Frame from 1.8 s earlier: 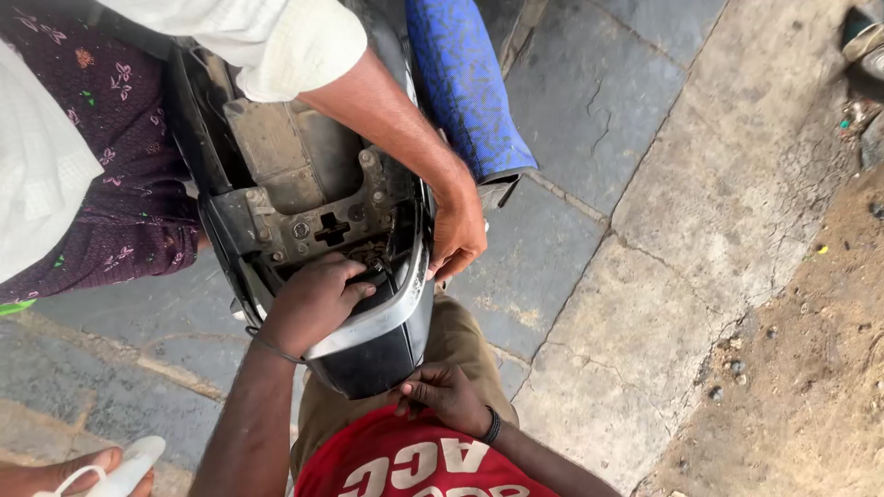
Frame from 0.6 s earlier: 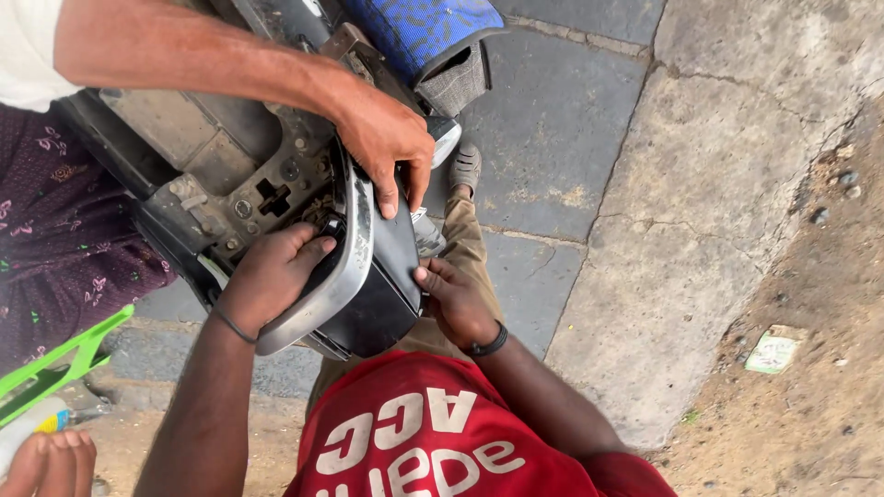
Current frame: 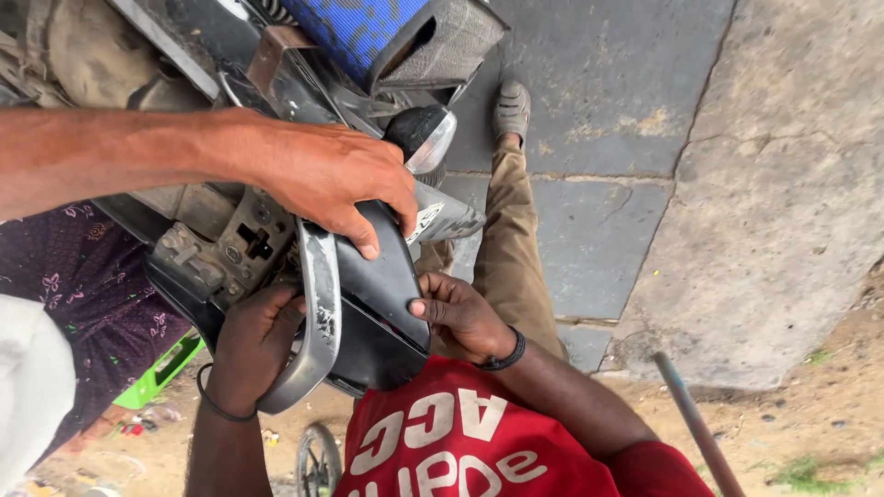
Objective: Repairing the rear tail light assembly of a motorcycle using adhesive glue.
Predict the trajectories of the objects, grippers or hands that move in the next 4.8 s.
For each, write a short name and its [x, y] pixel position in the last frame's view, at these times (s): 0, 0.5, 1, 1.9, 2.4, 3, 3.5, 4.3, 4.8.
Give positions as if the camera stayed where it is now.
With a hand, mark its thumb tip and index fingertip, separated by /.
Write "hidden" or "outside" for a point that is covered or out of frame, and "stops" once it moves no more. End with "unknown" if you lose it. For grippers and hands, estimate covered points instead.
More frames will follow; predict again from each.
black plastic tail cowl panel: [378, 311] [387, 290] [399, 290] [396, 306] [392, 310] [366, 323] [360, 353] [365, 358] [355, 341]
left hand: [306, 300]/[310, 296] [325, 289]/[333, 269] [388, 251]/[430, 223] [324, 317]/[329, 312] [321, 290]/[324, 287] [308, 285]/[307, 277] [334, 294]/[309, 275] [289, 313]/[285, 295] [366, 395]/[351, 383]
right hand: [413, 301]/[413, 299] [427, 295]/[432, 295] [433, 306]/[436, 303] [442, 324]/[444, 318] [413, 398]/[432, 287] [362, 362]/[403, 269] [348, 357]/[398, 263] [354, 345]/[400, 257] [346, 343]/[392, 275]

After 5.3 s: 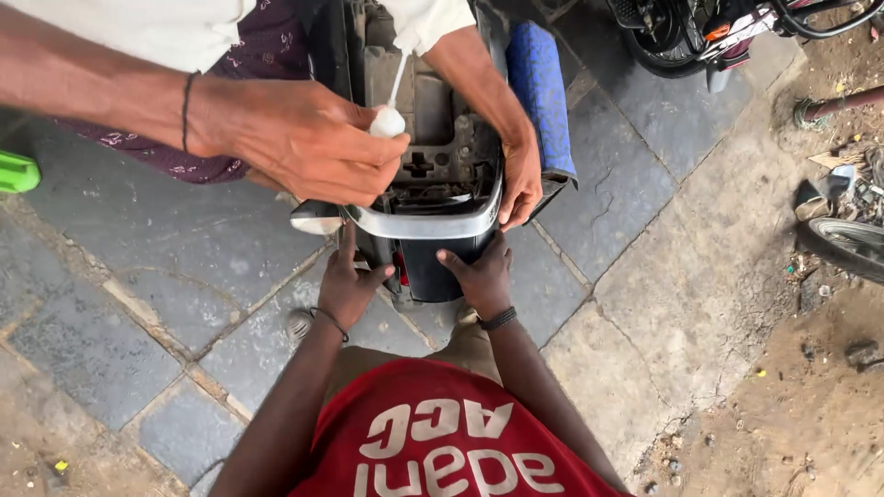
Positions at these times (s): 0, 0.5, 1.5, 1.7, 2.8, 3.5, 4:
left hand: [395, 271]/[346, 221] [402, 299]/[396, 294] [442, 206]/[447, 194] [443, 207]/[446, 195] [440, 192]/[435, 188] stops

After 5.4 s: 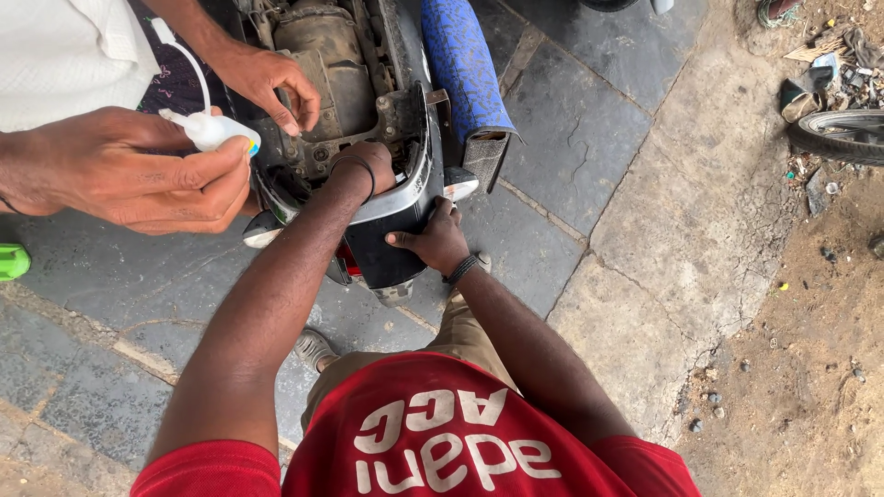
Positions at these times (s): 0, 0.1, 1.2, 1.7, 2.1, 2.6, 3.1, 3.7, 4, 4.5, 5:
left hand: [378, 184]/[378, 185] [379, 182]/[378, 183] [388, 185]/[369, 171] [386, 168]/[381, 172] [386, 166]/[382, 171] [388, 164]/[386, 168] [387, 165]/[385, 171] [393, 168]/[386, 165] [391, 166]/[387, 165] [389, 165]/[384, 166] [386, 160]/[382, 158]

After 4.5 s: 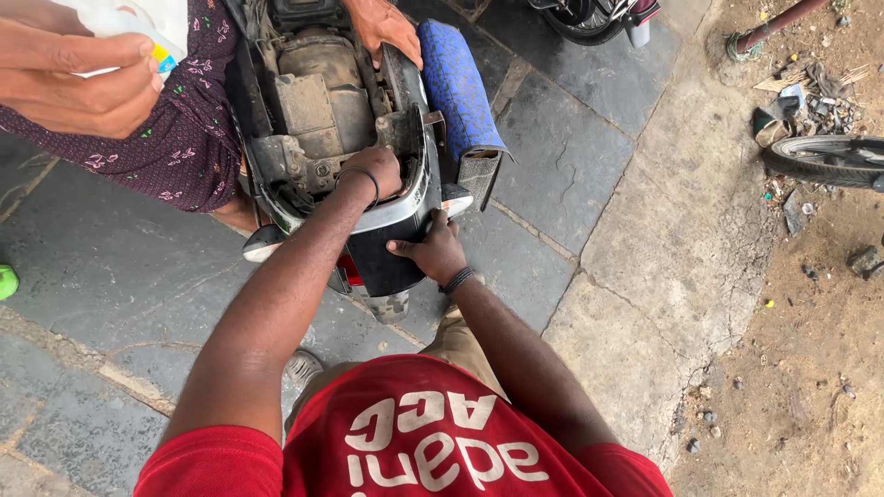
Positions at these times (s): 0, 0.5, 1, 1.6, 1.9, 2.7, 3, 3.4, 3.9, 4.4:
black plastic tail cowl panel: [385, 261] [383, 257] [380, 249] [381, 249] [380, 248] [379, 244] [386, 246] [385, 249] [389, 255] [390, 266]
left hand: [388, 179]/[384, 181] [385, 174]/[381, 173] [381, 169]/[377, 168] [379, 166]/[376, 163] [381, 169]/[376, 167] [320, 198]/[316, 203] [329, 299]/[331, 307] [315, 267]/[309, 265] [332, 268]/[335, 261] [340, 278]/[341, 274]
right hand: [388, 248]/[439, 211] [387, 245]/[437, 213] [381, 237]/[433, 205] [381, 237]/[435, 205] [381, 236]/[436, 203] [383, 234]/[436, 202] [385, 235]/[437, 199] [399, 231]/[442, 205] [458, 259]/[442, 271] [437, 267]/[419, 275]

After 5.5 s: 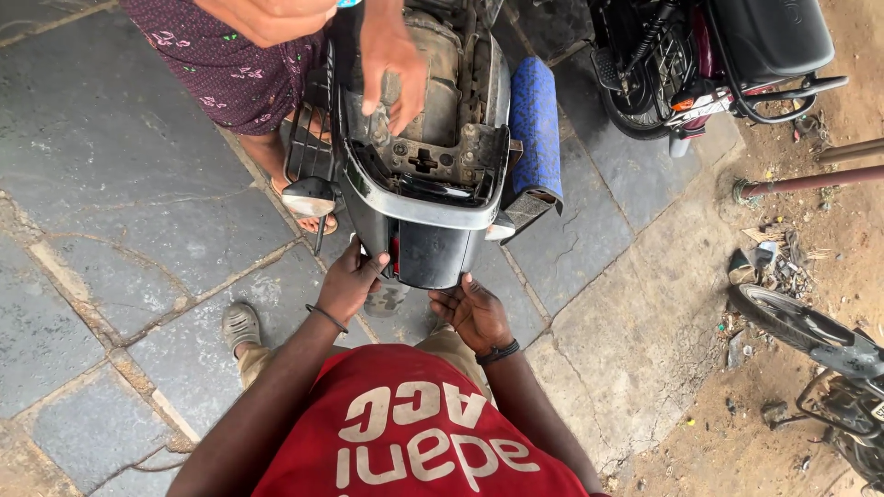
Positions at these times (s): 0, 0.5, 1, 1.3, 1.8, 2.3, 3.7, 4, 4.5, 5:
small white glue bottle: [316, 20] [316, 20] [316, 20] [316, 20] [316, 20] [316, 20] [424, 147] [436, 203] [379, 270] [379, 279]
black plastic tail cowl panel: [431, 255] [434, 257] [429, 255] [429, 255] [420, 267] [411, 266] [422, 283] [416, 273] [437, 277] [437, 277]
left hand: [388, 255]/[372, 237] [387, 260]/[372, 233] [392, 260]/[369, 231] [391, 266]/[367, 244] [423, 289]/[347, 246] [413, 281]/[338, 246] [437, 308]/[359, 287] [409, 308]/[393, 303] [417, 308]/[409, 301] [426, 306]/[420, 305]
right hand: [472, 275]/[447, 275] [472, 275]/[456, 279] [471, 274]/[459, 281] [468, 274]/[456, 283] [450, 294]/[460, 290] [417, 204]/[413, 189] [442, 193]/[417, 144] [458, 224]/[431, 196] [380, 283]/[358, 275] [379, 296]/[355, 292]

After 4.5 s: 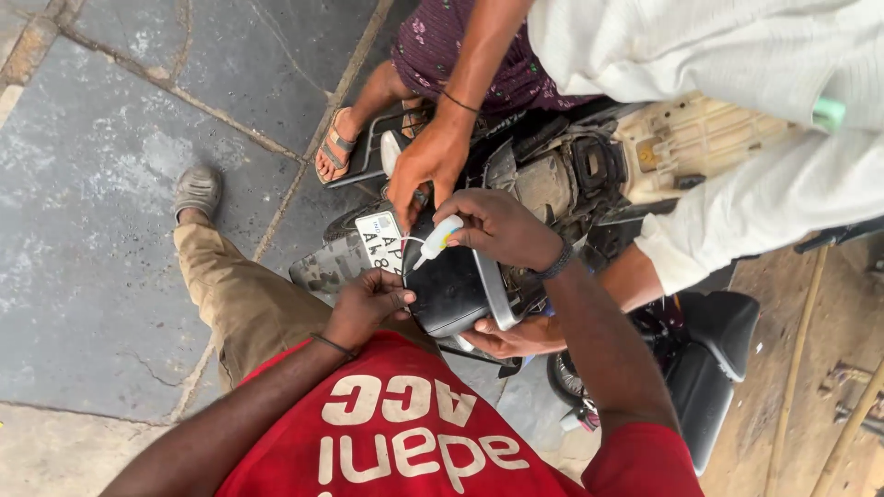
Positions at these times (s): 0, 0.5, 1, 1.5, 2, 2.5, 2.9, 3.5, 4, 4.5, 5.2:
small white glue bottle: [441, 237] [430, 243] [423, 250] [441, 243] [455, 235] [536, 207] [545, 227] [588, 295] [573, 271] [588, 265] [567, 217]
black plastic tail cowl panel: [446, 293] [452, 292] [459, 296] [460, 295] [460, 295] [455, 288] [461, 293] [401, 278] [423, 263] [419, 280] [419, 280]
left hand: [409, 295]/[403, 285] [415, 302]/[407, 296] [417, 306]/[410, 299] [420, 307]/[413, 301] [423, 309]/[413, 304] [418, 310]/[411, 303] [428, 317]/[415, 306] [381, 265]/[349, 245] [405, 244]/[380, 227] [468, 179]/[459, 172] [484, 205]/[486, 209]
right hand: [449, 243]/[442, 220] [439, 249]/[427, 227] [432, 256]/[417, 231] [449, 249]/[432, 228] [462, 241]/[445, 224] [555, 203]/[540, 177] [559, 227]/[553, 204] [610, 308]/[605, 276] [591, 285]/[587, 256] [593, 285]/[593, 264] [544, 244]/[554, 235]

